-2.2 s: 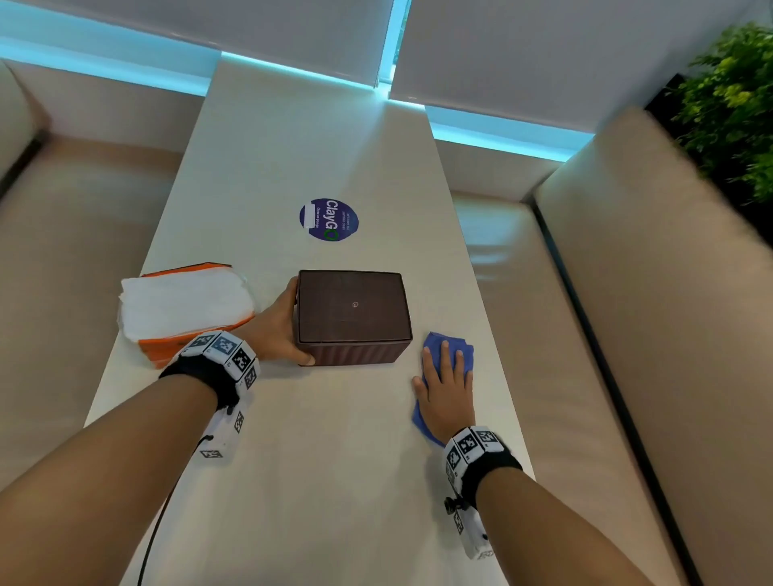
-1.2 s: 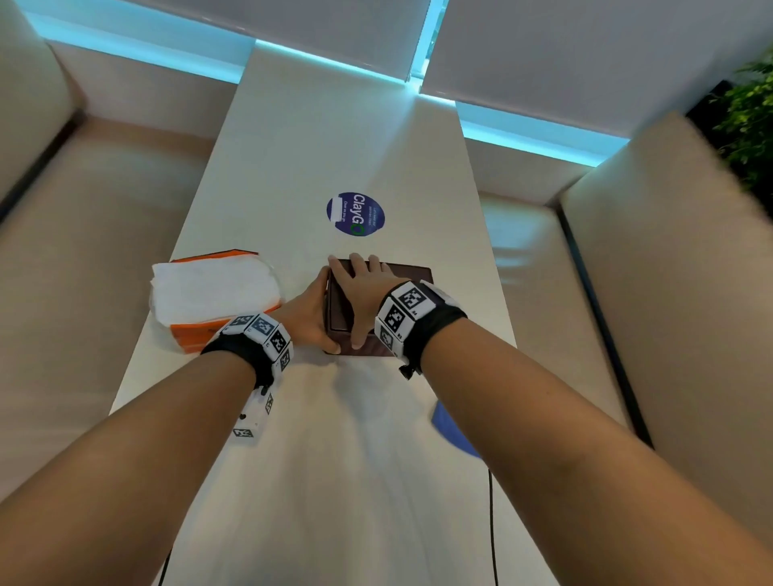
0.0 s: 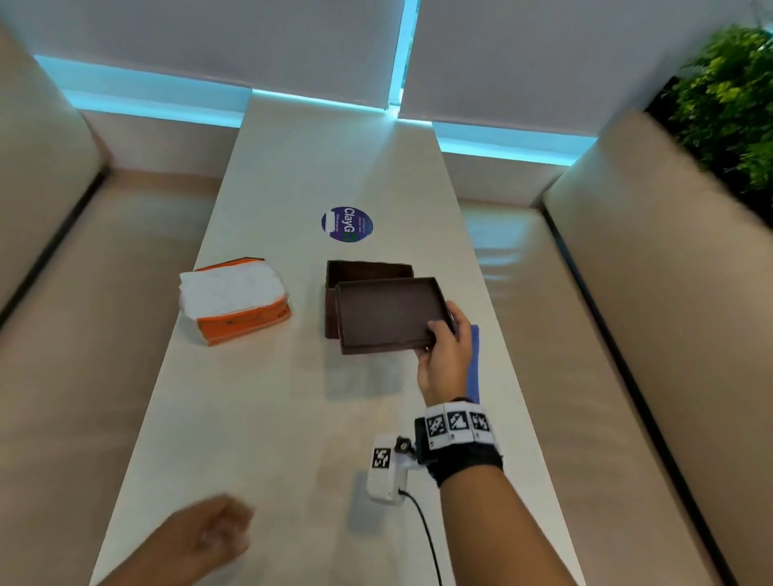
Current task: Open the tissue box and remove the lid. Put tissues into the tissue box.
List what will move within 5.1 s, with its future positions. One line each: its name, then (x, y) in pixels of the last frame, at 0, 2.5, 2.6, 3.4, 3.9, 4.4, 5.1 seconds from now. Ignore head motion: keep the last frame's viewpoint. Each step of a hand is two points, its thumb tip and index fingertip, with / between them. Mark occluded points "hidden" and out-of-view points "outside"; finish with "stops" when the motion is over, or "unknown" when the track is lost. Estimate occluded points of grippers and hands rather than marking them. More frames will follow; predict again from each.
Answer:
stack of white tissues: (232, 289) hidden hidden (211, 283) (237, 231) (312, 293) (310, 285)

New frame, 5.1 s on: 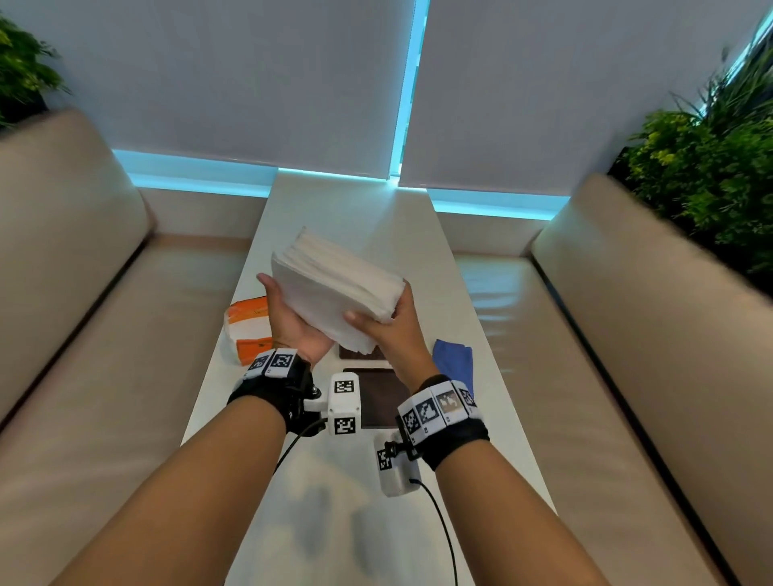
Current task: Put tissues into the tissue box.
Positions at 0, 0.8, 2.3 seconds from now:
stack of white tissues: (336, 290) (347, 296) (371, 325)
left hand: (271, 265)/(325, 251) (295, 266)/(340, 263) (357, 308)/(346, 306)
right hand: (344, 317)/(374, 274) (354, 310)/(378, 289) (384, 311)/(397, 305)

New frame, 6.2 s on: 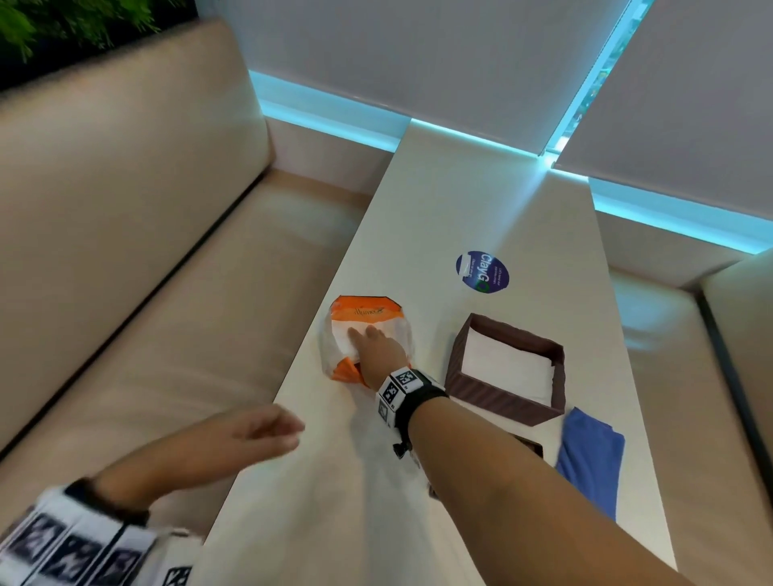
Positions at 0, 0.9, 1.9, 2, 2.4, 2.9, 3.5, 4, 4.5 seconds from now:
stack of white tissues: hidden (385, 292) (494, 328) (487, 343) (506, 363) (484, 394) (533, 359) (512, 358) hidden

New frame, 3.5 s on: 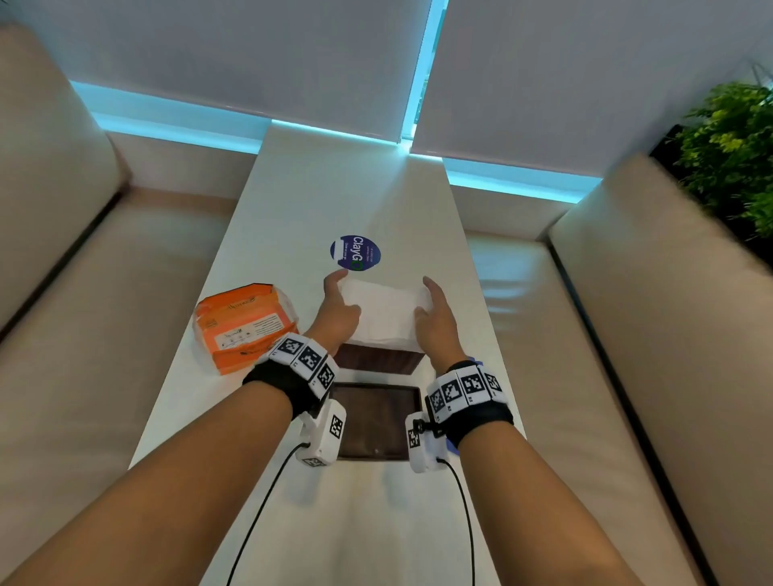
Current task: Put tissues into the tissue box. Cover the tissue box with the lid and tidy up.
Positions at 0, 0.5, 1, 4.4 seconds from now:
left hand: (352, 310)/(344, 270) (353, 324)/(356, 305) unknown
right hand: (422, 311)/(423, 280) (406, 327)/(404, 300) unknown

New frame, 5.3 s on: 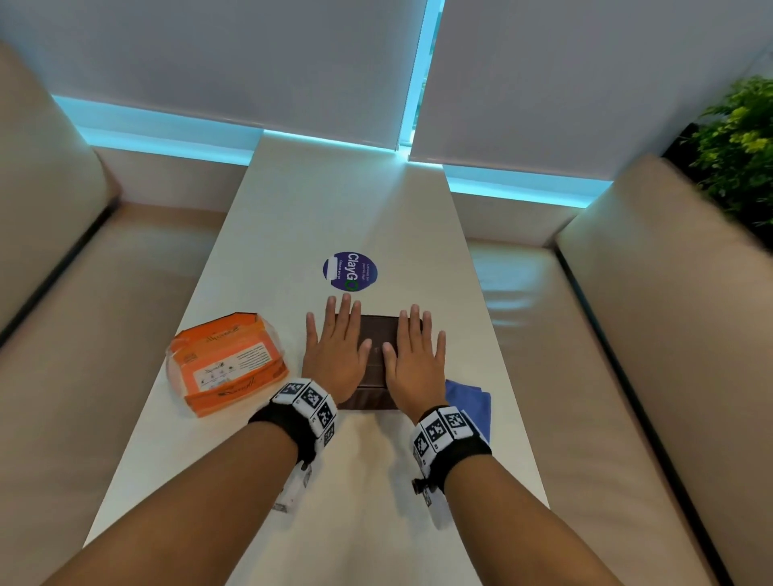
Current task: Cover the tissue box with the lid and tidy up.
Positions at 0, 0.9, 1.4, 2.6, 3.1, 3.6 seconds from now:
brown woven tissue box: (373, 366) (373, 366) (372, 366) (375, 353) (374, 378) (370, 383)
dark brown flat lid: (374, 348) (374, 350) (371, 351) (375, 377) hidden hidden
stack of white tissues: hidden hidden hidden hidden (372, 346) (370, 369)
left hand: (367, 335)/(354, 301) (365, 324)/(355, 314) (332, 315)/(323, 318) (336, 338)/(347, 338) (344, 337)/(334, 345) (335, 362)/(328, 358)
right hand: (391, 342)/(404, 310) (378, 338)/(384, 314) (386, 332)/(411, 309) (415, 339)/(408, 341) (410, 353)/(413, 358) (405, 379)/(411, 366)

